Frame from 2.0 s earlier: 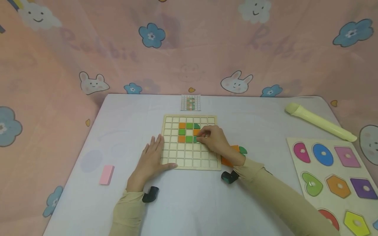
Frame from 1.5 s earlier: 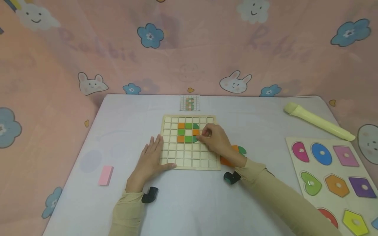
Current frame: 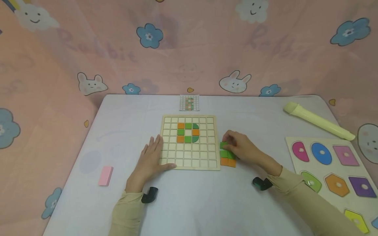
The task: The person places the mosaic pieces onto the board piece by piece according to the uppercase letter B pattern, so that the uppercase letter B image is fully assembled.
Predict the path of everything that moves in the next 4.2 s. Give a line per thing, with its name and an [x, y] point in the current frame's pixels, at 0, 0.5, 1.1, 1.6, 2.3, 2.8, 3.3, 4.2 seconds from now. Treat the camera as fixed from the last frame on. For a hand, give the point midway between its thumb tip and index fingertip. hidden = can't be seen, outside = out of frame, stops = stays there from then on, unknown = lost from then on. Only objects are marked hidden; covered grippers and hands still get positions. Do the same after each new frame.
green square tile: [224, 146] [202, 144] [181, 145] stops
orange square tile: [234, 148] [234, 148] [234, 148] [234, 148] [234, 148] [234, 148] [234, 149] [201, 143]
right hand: [227, 145] [207, 143] [187, 144] [186, 147] [214, 149] [231, 154] [238, 149] [206, 142]

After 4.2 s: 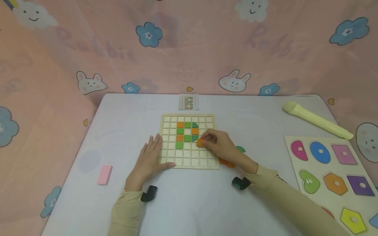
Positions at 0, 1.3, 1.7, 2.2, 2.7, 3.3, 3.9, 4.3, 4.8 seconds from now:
orange square tile: [201, 142] [187, 145] stops
dark green quarter-circle tile: [241, 149] [241, 149] [241, 149] [241, 149] [240, 148] [220, 138] [195, 144] stops
right hand: [206, 141] [199, 144] [217, 144] [238, 149] [243, 149] [225, 139] [201, 144] [201, 145] [223, 149]

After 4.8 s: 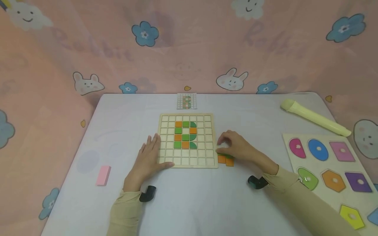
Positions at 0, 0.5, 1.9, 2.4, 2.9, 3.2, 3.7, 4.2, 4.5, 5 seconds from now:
orange square tile: [230, 163] [229, 162] [193, 150] [178, 153] stops
green square tile: [229, 157] [229, 157] [229, 157] [229, 157] [229, 157] [229, 157] [224, 143] [218, 137] [200, 146] [193, 153]
right hand: [222, 148] [231, 157] [198, 150] [184, 153] [186, 152] [203, 147] [230, 143] [224, 139] [209, 147] [201, 153]

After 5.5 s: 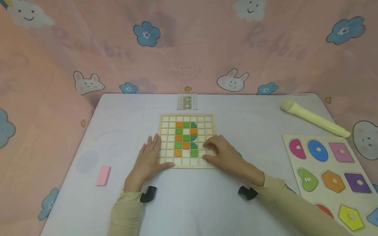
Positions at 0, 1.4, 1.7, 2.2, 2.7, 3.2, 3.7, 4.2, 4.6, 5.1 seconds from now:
green square tile: hidden [225, 153] [224, 151] [224, 140] [188, 157] [178, 160] stops
orange square tile: [223, 157] [223, 157] [223, 157] [223, 157] [223, 157] [223, 157] [223, 157] [223, 157] [223, 155] [213, 152]
right hand: [208, 152] [227, 154] [227, 151] [225, 143] [195, 157] [184, 159] [192, 158] [217, 154] [229, 155] [219, 153]

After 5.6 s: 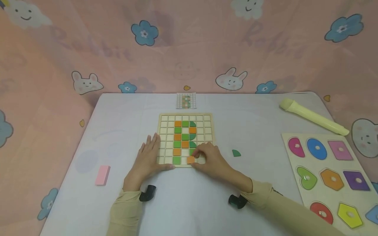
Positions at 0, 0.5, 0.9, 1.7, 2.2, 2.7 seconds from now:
dark green quarter-circle tile: [236, 153] [236, 153] [236, 153] [236, 152] [232, 151] [202, 156]
right hand: [198, 161] [191, 161] [201, 155] [237, 151] [232, 153] [210, 157]

